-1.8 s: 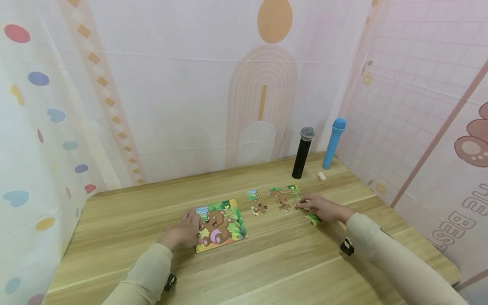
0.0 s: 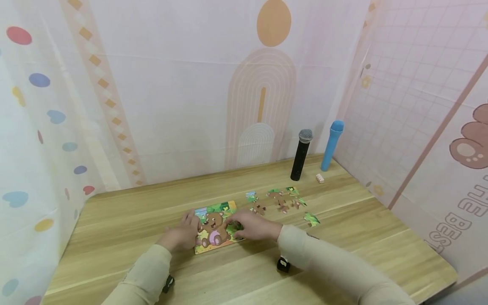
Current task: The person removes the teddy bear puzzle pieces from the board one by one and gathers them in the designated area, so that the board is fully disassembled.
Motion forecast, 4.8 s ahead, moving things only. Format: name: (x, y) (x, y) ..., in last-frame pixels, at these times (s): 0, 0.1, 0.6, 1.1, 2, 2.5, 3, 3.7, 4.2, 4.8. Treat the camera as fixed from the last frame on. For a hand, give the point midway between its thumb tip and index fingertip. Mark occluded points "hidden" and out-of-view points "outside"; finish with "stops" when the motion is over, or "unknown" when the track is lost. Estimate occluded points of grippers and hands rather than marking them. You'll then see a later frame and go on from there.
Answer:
pink and brown bear belly puzzle piece: (219, 237) (219, 237) (219, 237) (219, 236) (219, 236) (221, 234) (230, 231) (246, 227) (260, 224) (275, 223)
right hand: (218, 229) (215, 231) (210, 233) (211, 233) (212, 232) (216, 231) (223, 227) (240, 224) (254, 221) (269, 219)

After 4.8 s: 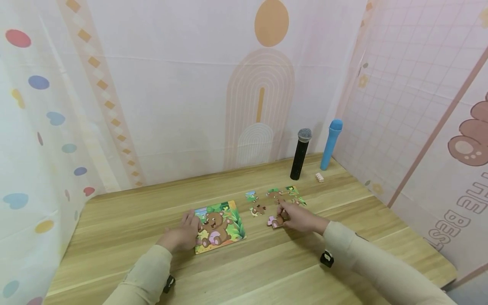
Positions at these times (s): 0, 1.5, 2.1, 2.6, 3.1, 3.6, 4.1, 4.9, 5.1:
pink and brown bear belly puzzle piece: (275, 222) hidden (285, 220) stops
yellow star and bear foot puzzle piece: (204, 240) (204, 240) (204, 240) (204, 240) (204, 240) (204, 239) (205, 238) (216, 234) (219, 233)
right hand: (269, 219) (254, 217) (222, 227) (204, 232) (200, 234) (199, 234) (200, 234) (210, 230) (213, 230)

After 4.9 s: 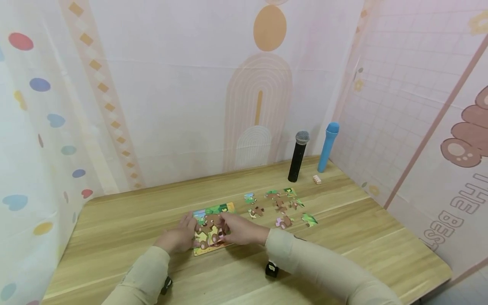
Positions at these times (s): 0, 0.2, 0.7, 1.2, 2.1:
yellow star and bear foot puzzle piece: (214, 236) (217, 235) (225, 232) (239, 230) hidden
right hand: (209, 232) (211, 232) (219, 230) (231, 225) unknown

